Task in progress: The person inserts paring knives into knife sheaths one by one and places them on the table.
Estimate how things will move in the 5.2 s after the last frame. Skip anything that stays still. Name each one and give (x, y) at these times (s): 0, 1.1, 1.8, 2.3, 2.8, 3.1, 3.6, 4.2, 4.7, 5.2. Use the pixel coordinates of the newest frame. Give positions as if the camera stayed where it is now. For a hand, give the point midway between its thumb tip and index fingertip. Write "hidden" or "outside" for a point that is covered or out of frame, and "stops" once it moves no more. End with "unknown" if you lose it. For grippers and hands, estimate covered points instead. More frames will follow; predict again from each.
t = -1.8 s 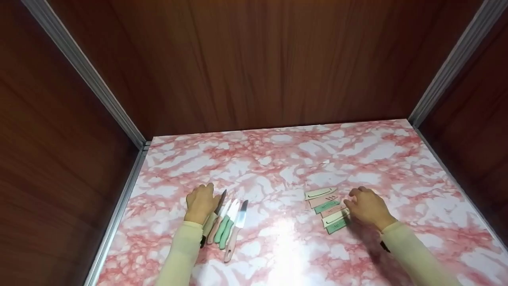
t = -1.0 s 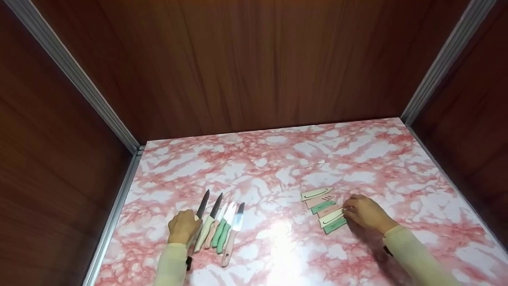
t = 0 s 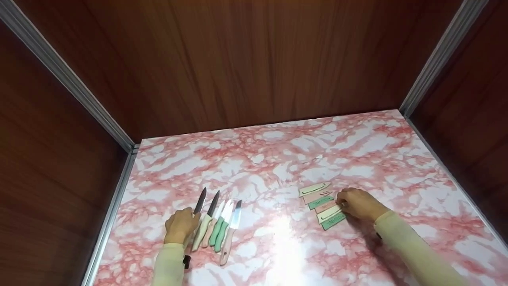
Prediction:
cream-handled paring knife: (197, 213) (196, 213) (195, 215) (192, 215) (196, 203) (218, 201) (244, 201) (262, 203) stops
cream knife sheath: (329, 212) (328, 202) (318, 194) (320, 195) (324, 191) (323, 191) (319, 189) stops
left hand: (201, 212) (199, 218) (195, 221) (191, 220) (200, 204) (221, 203) (246, 204) (262, 205) stops
right hand: (344, 206) (341, 195) (325, 194) (328, 194) (326, 190) (326, 191) (322, 189) stops

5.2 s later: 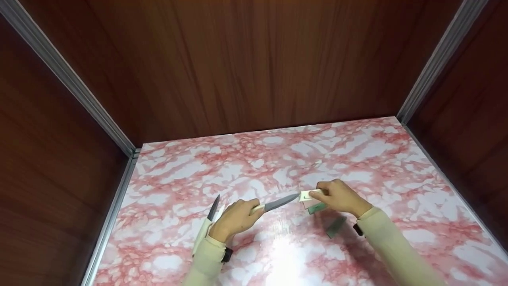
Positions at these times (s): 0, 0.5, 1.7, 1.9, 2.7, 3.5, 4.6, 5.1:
cream-handled paring knife: (264, 207) (265, 208) (265, 211) (264, 209) hidden (266, 209) (273, 210) (274, 210)

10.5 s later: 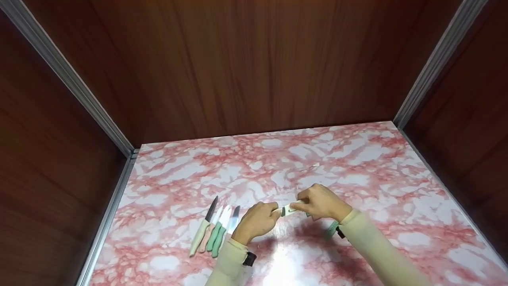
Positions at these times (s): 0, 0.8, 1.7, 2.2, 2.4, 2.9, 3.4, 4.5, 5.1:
cream-handled paring knife: (281, 211) (283, 210) (270, 200) (246, 180) (243, 174) (247, 172) (243, 172) stops
cream knife sheath: (299, 207) (299, 206) (288, 191) (257, 169) (252, 164) (253, 163) (247, 162) stops
left hand: (281, 212) (284, 213) (270, 203) (248, 182) (246, 177) (251, 173) (248, 175) (246, 176) (238, 169)
right hand: (302, 205) (301, 204) (315, 190) (324, 196) (326, 198) (323, 196) (327, 201) (330, 213) (328, 214)

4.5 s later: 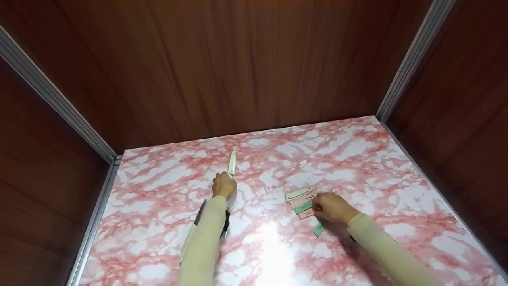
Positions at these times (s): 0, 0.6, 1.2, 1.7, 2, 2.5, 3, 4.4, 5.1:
small pink-handled paring knife: (202, 230) (202, 230) (202, 230) (202, 230) (202, 230) (202, 230) (201, 230) (217, 212) (256, 205)
small pink knife sheath: (308, 214) (308, 214) (309, 207) (315, 199) (314, 197) (315, 196) (314, 197) (314, 196) (307, 194)
left hand: (235, 177) (225, 171) (218, 191) (209, 216) (206, 227) (204, 232) (204, 232) (219, 211) (256, 208)
right hand: (318, 210) (317, 210) (314, 206) (317, 198) (318, 196) (321, 194) (319, 194) (318, 193) (309, 192)

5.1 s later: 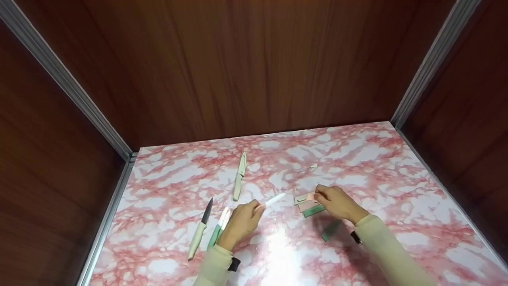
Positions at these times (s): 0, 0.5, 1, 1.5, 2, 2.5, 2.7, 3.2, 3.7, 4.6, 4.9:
small pink-handled paring knife: (264, 205) (274, 206) (275, 206) (275, 206) (275, 207) (276, 208) (276, 209) (277, 210) stops
small pink knife sheath: (317, 197) (313, 198) (309, 198) (309, 199) (307, 201) (307, 202) (307, 203) (305, 206) stops
left hand: (265, 209) (275, 209) (276, 209) (275, 208) (273, 208) (273, 209) (273, 209) (276, 211) (275, 211) (280, 212) (280, 212)
right hand: (319, 195) (314, 197) (309, 198) (308, 199) (308, 199) (306, 202) (306, 203) (304, 205) stops

